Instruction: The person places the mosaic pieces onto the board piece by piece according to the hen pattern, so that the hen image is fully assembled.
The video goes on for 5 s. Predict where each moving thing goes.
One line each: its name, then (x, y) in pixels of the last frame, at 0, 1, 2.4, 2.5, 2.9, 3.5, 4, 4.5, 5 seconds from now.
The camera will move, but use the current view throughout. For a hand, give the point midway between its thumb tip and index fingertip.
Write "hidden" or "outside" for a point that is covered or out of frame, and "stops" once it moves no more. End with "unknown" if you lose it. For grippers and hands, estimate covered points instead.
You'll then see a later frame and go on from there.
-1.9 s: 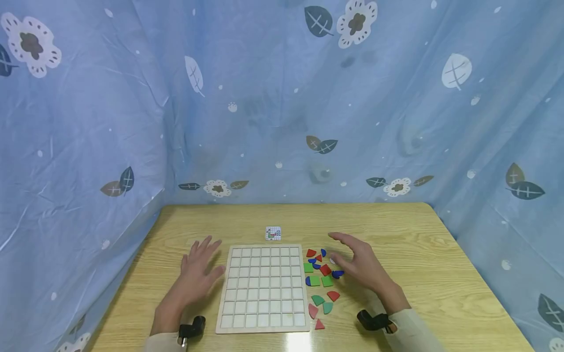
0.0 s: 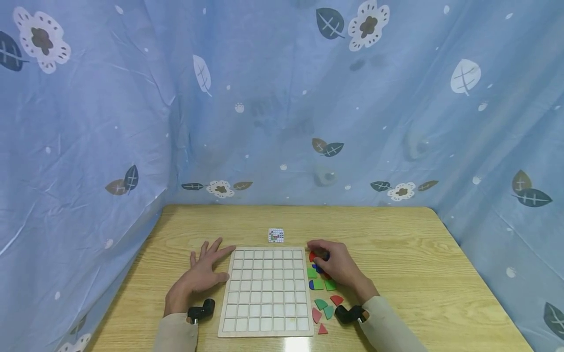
red quarter-circle piece: (312, 256) (277, 256) (247, 264) stops
right hand: (311, 254) (279, 255) (245, 261) (245, 261) (245, 262) (277, 268) (336, 267) (344, 262) (336, 260)

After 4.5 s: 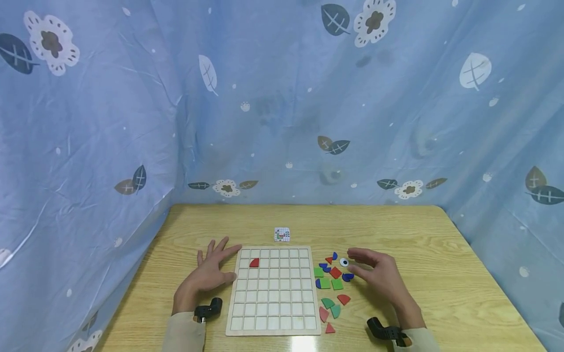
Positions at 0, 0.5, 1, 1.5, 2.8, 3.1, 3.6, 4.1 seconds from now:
white eye piece: (345, 262) (344, 262) (348, 261) (349, 261) (337, 259) (318, 262) (283, 266) (259, 272)
right hand: (351, 260) (343, 259) (348, 259) (348, 259) (339, 259) (318, 262) (283, 266) (256, 271)

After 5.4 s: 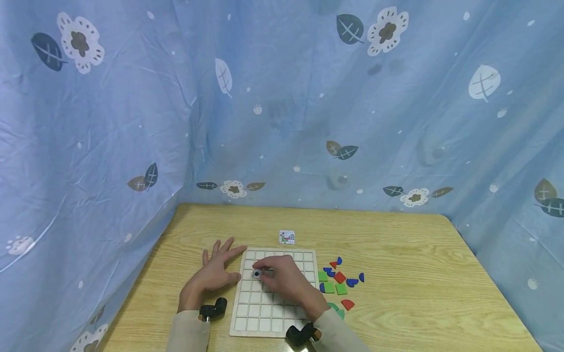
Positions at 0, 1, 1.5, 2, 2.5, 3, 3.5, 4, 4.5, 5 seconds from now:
red triangle piece: (334, 333) (334, 333) (334, 333) (334, 333) (335, 335) (331, 326) (292, 291) (257, 274) (249, 273) (248, 273)
right hand: (256, 274) (350, 292) (347, 320) (329, 330) (333, 337) (329, 329) (295, 293) (257, 273) (246, 274) (244, 274)

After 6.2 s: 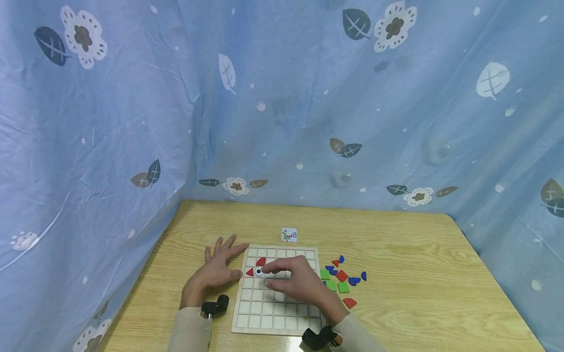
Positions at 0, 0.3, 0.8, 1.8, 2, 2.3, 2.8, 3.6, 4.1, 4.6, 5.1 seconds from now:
green square piece: (343, 287) (343, 287) (343, 287) (343, 287) (343, 287) (343, 287) (344, 288) (330, 284) (293, 279) (267, 281) (260, 282)
right hand: (266, 280) (303, 291) (356, 296) (353, 289) (349, 288) (346, 287) (346, 288) (334, 284) (296, 279) (268, 281) (261, 282)

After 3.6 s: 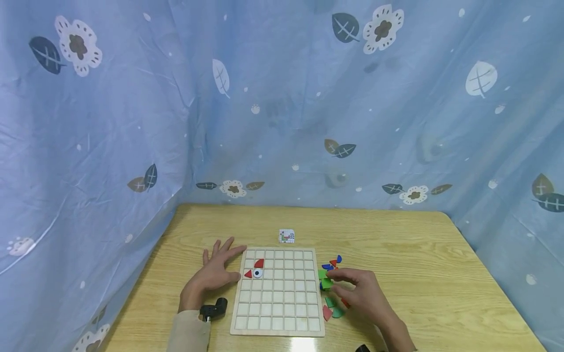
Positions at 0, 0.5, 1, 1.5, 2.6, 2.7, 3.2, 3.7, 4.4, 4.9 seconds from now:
green square piece: (327, 284) (291, 279) (265, 282) (258, 283) stops
right hand: (331, 284) (294, 279) (265, 282) (259, 284) (261, 287) (267, 289) (322, 295) (355, 291) (332, 288) (332, 287)

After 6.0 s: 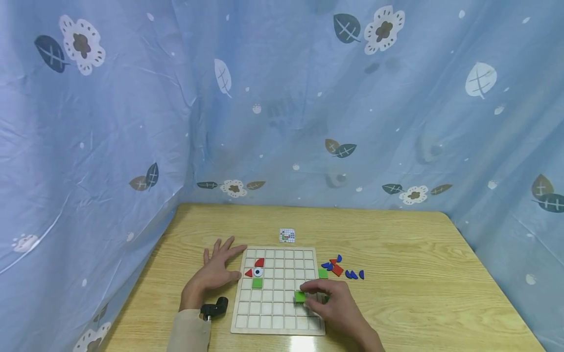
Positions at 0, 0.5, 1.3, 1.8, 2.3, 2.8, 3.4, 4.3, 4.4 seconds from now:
green square piece: (300, 297) (271, 295) (257, 294) stops
right hand: (305, 299) (273, 295) (257, 296) (256, 296) (258, 297) (309, 303) (345, 314) (335, 320) (335, 320)

